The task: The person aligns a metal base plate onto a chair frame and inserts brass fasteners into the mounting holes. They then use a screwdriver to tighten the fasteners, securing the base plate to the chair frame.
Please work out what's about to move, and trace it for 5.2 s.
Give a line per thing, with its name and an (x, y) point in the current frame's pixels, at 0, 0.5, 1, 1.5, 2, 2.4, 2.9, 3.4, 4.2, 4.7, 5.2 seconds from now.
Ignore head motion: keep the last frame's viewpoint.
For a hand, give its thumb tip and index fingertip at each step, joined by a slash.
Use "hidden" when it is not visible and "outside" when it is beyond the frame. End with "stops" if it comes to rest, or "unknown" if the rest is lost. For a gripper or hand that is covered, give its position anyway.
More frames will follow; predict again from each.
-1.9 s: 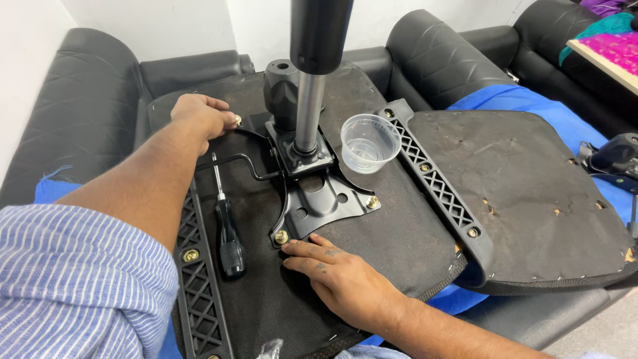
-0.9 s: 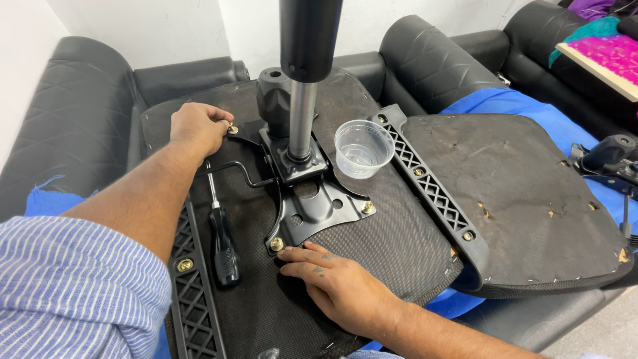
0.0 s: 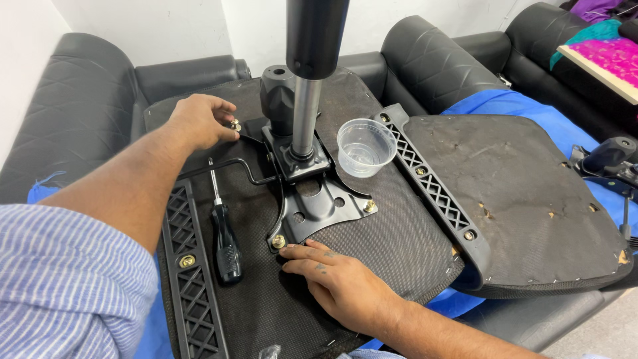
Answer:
left hand: (234, 139)/(231, 116) (233, 139)/(235, 118) (233, 144)/(232, 116) (238, 138)/(240, 111) (234, 137)/(237, 113) (249, 124)/(233, 99) (305, 211)/(297, 188) (297, 228)/(287, 198) (323, 152)/(291, 132) (318, 131)/(299, 128) (318, 129)/(299, 128)
right hand: (309, 282)/(288, 269) (309, 281)/(288, 269) (315, 258)/(304, 247) (327, 231)/(320, 226) (330, 224)/(323, 219) (333, 207)/(325, 209) (328, 190)/(320, 188) (342, 170)/(337, 171) (343, 107)/(347, 103) (346, 103)/(345, 97) (336, 99)/(333, 96)

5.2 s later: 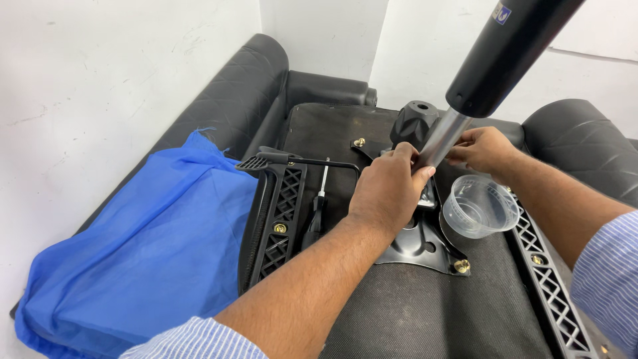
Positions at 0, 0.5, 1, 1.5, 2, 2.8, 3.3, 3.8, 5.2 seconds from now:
right hand: (449, 152)/(447, 149) (445, 153)/(446, 152) (443, 153)/(439, 151) (443, 151)/(441, 152) (439, 149)/(439, 151) (451, 147)/(451, 150) (439, 152)/(441, 152) (440, 150)/(438, 148) (435, 154)/(440, 154)

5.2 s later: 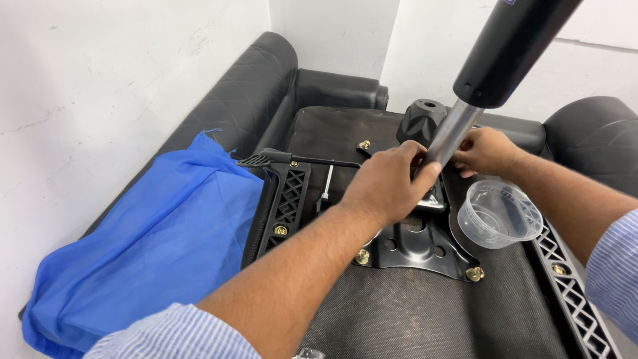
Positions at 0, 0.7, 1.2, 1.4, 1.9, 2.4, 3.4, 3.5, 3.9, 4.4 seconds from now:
left hand: (433, 163)/(420, 162) (360, 145)/(359, 144) (361, 147)/(361, 142) (362, 142)/(359, 140) (358, 146)/(362, 139) (360, 146)/(364, 142) (357, 143)/(370, 138) (355, 143)/(372, 133) (359, 144)/(357, 143) (354, 121)/(348, 100)
right hand: (447, 155)/(452, 155) (415, 186)/(423, 156) (411, 168)/(422, 159) stops

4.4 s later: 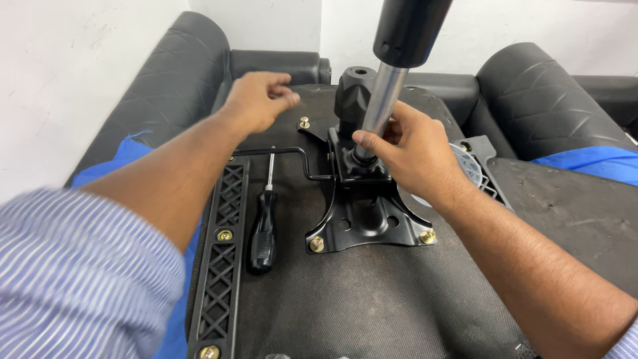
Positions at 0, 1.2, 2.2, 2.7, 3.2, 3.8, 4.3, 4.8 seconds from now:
black-handled screwdriver: (265, 219) (269, 198) (372, 248) (390, 315) (389, 156) (441, 178) (412, 179) (386, 172)
left hand: (295, 100)/(286, 78) (294, 235)/(265, 194) (320, 234)/(331, 249) (291, 268)/(277, 238) (329, 253)/(320, 244) stops
right hand: (358, 139)/(369, 124) (356, 339)/(359, 259) (387, 254)/(379, 231) (400, 328)/(365, 274) (405, 170)/(379, 171) (416, 191)/(416, 175) (382, 205)/(378, 178) (375, 204)/(364, 156)

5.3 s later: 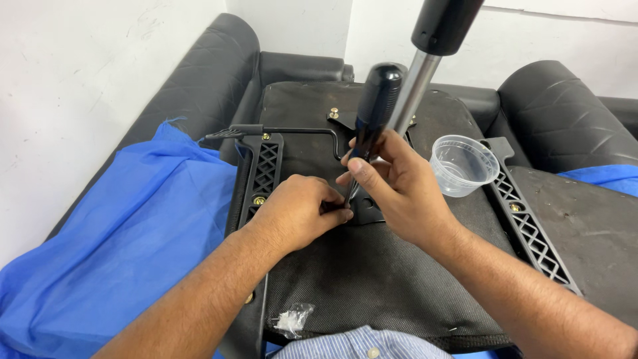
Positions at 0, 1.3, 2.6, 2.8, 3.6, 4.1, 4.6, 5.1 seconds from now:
black-handled screwdriver: (369, 128) (343, 127) (371, 130) (366, 134) (365, 135) (368, 135) (358, 136) (361, 134)
right hand: (356, 164)/(354, 149) (342, 146)/(338, 127) (396, 72)/(353, 100) (382, 90)/(350, 107) (390, 80)/(349, 113) (382, 79)/(348, 112) (385, 77)/(340, 112) (378, 80)/(337, 116)

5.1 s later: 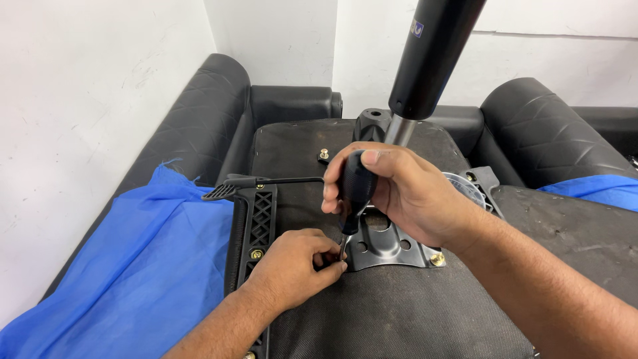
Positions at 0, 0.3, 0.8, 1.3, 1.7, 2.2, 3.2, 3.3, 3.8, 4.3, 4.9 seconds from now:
black-handled screwdriver: (354, 199) (357, 200) (357, 207) (338, 201) (347, 191) (347, 198) stops
left hand: (343, 269)/(339, 261) (340, 268)/(338, 260) (344, 268)/(335, 260) (342, 267)/(336, 259) (339, 275)/(330, 241) (337, 283)/(336, 224) (334, 273)/(321, 254) (334, 273)/(322, 252) stops
right hand: (366, 153)/(331, 181) (364, 159)/(339, 179) (358, 158)/(345, 211) (334, 143)/(317, 189) (354, 127)/(328, 169) (349, 143)/(332, 190) (335, 150)/(312, 181) (337, 147)/(310, 177) (343, 140)/(317, 174) (341, 152)/(321, 177) (339, 147)/(319, 171)

